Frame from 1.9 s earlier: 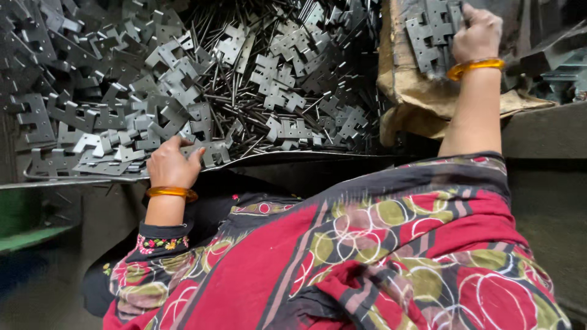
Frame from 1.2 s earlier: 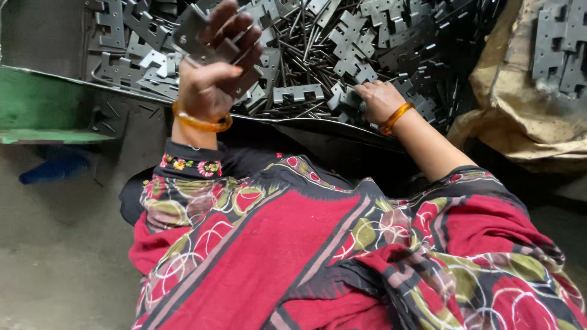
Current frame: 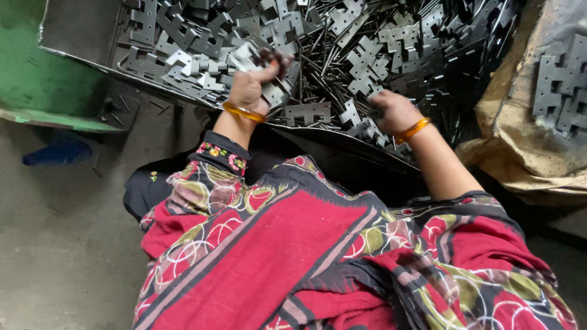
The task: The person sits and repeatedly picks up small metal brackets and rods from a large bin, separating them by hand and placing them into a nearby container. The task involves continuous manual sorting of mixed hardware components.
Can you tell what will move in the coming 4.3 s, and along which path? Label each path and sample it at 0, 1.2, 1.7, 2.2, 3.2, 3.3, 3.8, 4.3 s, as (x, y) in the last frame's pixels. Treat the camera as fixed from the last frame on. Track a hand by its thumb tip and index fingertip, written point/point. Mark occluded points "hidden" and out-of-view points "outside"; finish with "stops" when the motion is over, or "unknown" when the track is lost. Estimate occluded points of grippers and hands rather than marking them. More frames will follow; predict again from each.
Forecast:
notched steel hinge leaf: (260, 72) (494, 60) outside hidden hidden hidden hidden hidden
notched steel hinge leaf: (375, 108) (491, 56) outside hidden hidden hidden hidden hidden
notched steel hinge leaf: (307, 114) (323, 103) (318, 84) (290, 56) (317, 84) (322, 86) (253, 59) (317, 115)
notched steel hinge leaf: hidden hidden hidden (410, 98) (387, 121) (396, 107) (382, 104) (323, 114)
thin steel hinge pin: hidden hidden hidden hidden hidden hidden (281, 65) (319, 111)
left hand: (272, 56)/(278, 51) (321, 112)/(319, 93) (323, 91)/(322, 78) (279, 51)/(289, 37) (310, 85)/(307, 83) (313, 85)/(310, 88) (270, 46)/(273, 41) (308, 89)/(333, 97)
right hand: (375, 114)/(372, 105) (505, 82)/(521, 57) outside (404, 120)/(404, 98) (398, 113)/(401, 106) (409, 108)/(412, 102) (388, 115)/(387, 96) (332, 121)/(317, 103)

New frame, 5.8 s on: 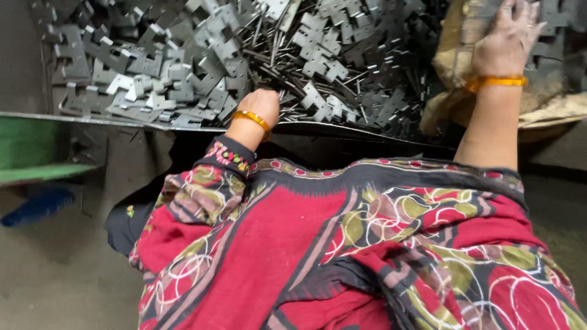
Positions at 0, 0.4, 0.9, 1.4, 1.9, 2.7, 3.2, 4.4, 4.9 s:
notched steel hinge leaf: hidden (260, 99) (225, 88) (271, 112) (242, 120) hidden hidden (405, 52) (502, 21)
notched steel hinge leaf: (316, 99) (314, 98) (335, 99) (282, 114) (250, 119) hidden hidden (404, 52) (499, 21)
left hand: (270, 102)/(270, 105) (267, 125)/(269, 115) (236, 73)/(245, 69) (257, 86)/(275, 79) (228, 98)/(244, 86) (183, 175)/(186, 165) (185, 185)/(185, 172) (252, 113)/(239, 102) (240, 81)/(245, 74)
right hand: (490, 28)/outside (320, 120)/(305, 89) (344, 104)/(348, 90) (283, 134)/(278, 101) (284, 120)/(277, 104) outside (18, 323)/(28, 320) (419, 65)/(415, 43) (499, 41)/(523, 12)

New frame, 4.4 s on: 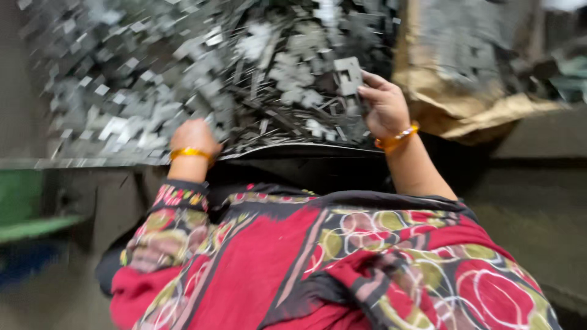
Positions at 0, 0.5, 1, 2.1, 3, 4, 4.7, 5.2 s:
notched steel hinge leaf: (348, 77) (424, 46) hidden (445, 35) (445, 35) (445, 35) hidden hidden
notched steel hinge leaf: (348, 77) (424, 46) hidden (447, 35) (447, 35) (447, 35) hidden hidden
notched steel hinge leaf: hidden hidden hidden hidden (238, 126) (188, 133) (241, 141) (233, 142)
notched steel hinge leaf: hidden hidden hidden (340, 109) (302, 100) (295, 92) (276, 119) (235, 142)
thin steel hinge pin: hidden hidden hidden hidden hidden (195, 129) (247, 135) (230, 127)
left hand: (219, 145)/(205, 135) (202, 115)/(206, 108) (208, 115)/(211, 95) (251, 145)/(238, 137) (238, 136)/(239, 129) (187, 118)/(191, 111) (241, 122)/(258, 112) (188, 124)/(234, 108)
right hand: (362, 88)/(356, 69) (427, 62)/(440, 38) (365, 93)/(364, 63) (359, 142)/(346, 129) (311, 102)/(310, 95) (301, 96)/(294, 76) (288, 124)/(278, 119) (251, 127)/(239, 111)

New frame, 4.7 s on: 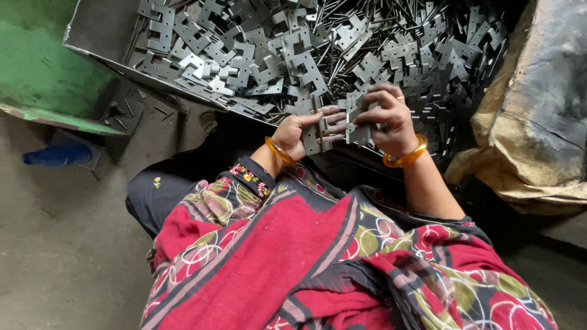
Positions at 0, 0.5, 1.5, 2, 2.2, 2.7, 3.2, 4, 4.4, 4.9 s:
notched steel hinge leaf: (312, 126) (310, 125) (552, 123) (548, 116) (548, 116) hidden hidden hidden hidden hidden
notched steel hinge leaf: (358, 119) (312, 125) (552, 123) (550, 116) (550, 116) hidden hidden hidden hidden hidden
thin steel hinge pin: (317, 124) (310, 110) hidden hidden hidden hidden hidden hidden hidden hidden
notched steel hinge leaf: hidden hidden (292, 69) (265, 66) (301, 88) (283, 72) (287, 104) (578, 114) (552, 113) (552, 113)
notched steel hinge leaf: hidden hidden hidden hidden (383, 92) (403, 102) (357, 101) (578, 114) (554, 113) (554, 113)
thin steel hinge pin: hidden hidden hidden hidden hidden hidden (309, 117) (453, 113) (545, 110) (545, 110)
left hand: (318, 109)/(336, 106) (275, 93)/(321, 94) (311, 95)/(317, 94) (289, 73)/(291, 61) (304, 97)/(307, 89) (288, 72)/(287, 70) (293, 85)/(309, 88) (293, 118)/(310, 73) (316, 90)/(311, 83) (307, 93)/(310, 88)
right hand: (364, 127)/(357, 119) (333, 117)/(331, 99) (515, 113)/(532, 88) (380, 105)/(373, 90) (383, 101)/(380, 91) (416, 103)/(420, 89) (359, 119)/(365, 99) (558, 119)/outside (387, 128)/(396, 108) (371, 135)/(379, 99)

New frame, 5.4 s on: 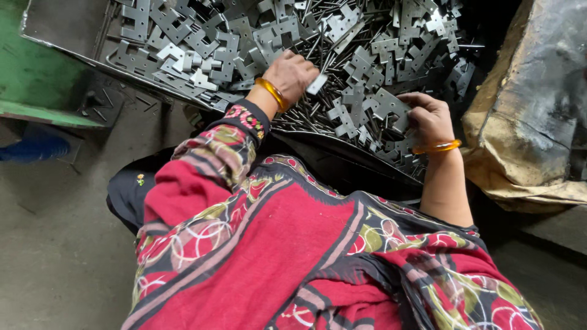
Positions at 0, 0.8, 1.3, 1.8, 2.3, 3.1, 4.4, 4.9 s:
notched steel hinge leaf: (314, 82) (367, 85) (566, 108) (546, 94) (546, 94) (546, 94) (546, 94) hidden
notched steel hinge leaf: (389, 108) (367, 85) (566, 108) (548, 94) (548, 94) (548, 94) (548, 94) hidden
notched steel hinge leaf: hidden hidden (316, 66) (286, 42) (299, 68) (335, 84) (550, 103) (550, 103)
notched steel hinge leaf: hidden hidden hidden (367, 96) (382, 97) (338, 84) (552, 103) (552, 103)
notched steel hinge leaf: hidden hidden hidden hidden hidden hidden (354, 80) (350, 61)
left hand: (302, 79)/(308, 80) (312, 76)/(321, 43) (315, 72)/(318, 66) (294, 46)/(305, 39) (290, 80)/(289, 70) (342, 95)/(336, 73) (265, 70)/(272, 43) (284, 57)/(270, 46)
right hand: (410, 114)/(398, 98) (376, 99)/(377, 74) (554, 111)/(581, 79) (370, 105)/(374, 75) (386, 97)/(388, 87) (343, 108)/(343, 74) (351, 90)/(356, 67) (349, 77)/(350, 51)

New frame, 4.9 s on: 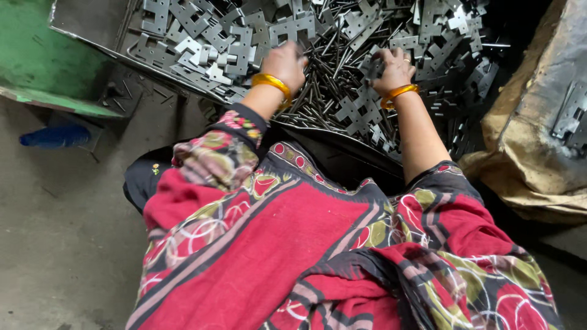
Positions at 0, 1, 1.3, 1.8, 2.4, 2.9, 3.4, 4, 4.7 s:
notched steel hinge leaf: (295, 53) (313, 79) (325, 86) outside outside (572, 125) hidden hidden hidden
notched steel hinge leaf: (374, 67) (365, 65) (329, 86) outside outside (573, 126) hidden hidden hidden
notched steel hinge leaf: hidden hidden hidden (298, 53) (303, 58) (311, 79) (299, 72) (330, 107) outside
notched steel hinge leaf: hidden hidden hidden (366, 123) (349, 111) (347, 114) (398, 102) (335, 108) outside
thin steel hinge pin: hidden hidden hidden hidden hidden hidden (308, 68) (444, 76) outside
left hand: (309, 62)/(296, 50) (316, 61)/(327, 58) (313, 50)/(333, 70) (298, 75)/(300, 61) (295, 42)/(310, 26) (307, 80)/(303, 77) (304, 52)/(311, 52) (327, 73)/(343, 82) (290, 70)/(291, 63)
right hand: (372, 83)/(374, 56) (368, 56)/(370, 33) (330, 93)/(323, 59) outside (353, 129)/(367, 108) (351, 133)/(360, 108) (428, 81)/(406, 92) (339, 115)/(330, 87) (582, 119)/outside

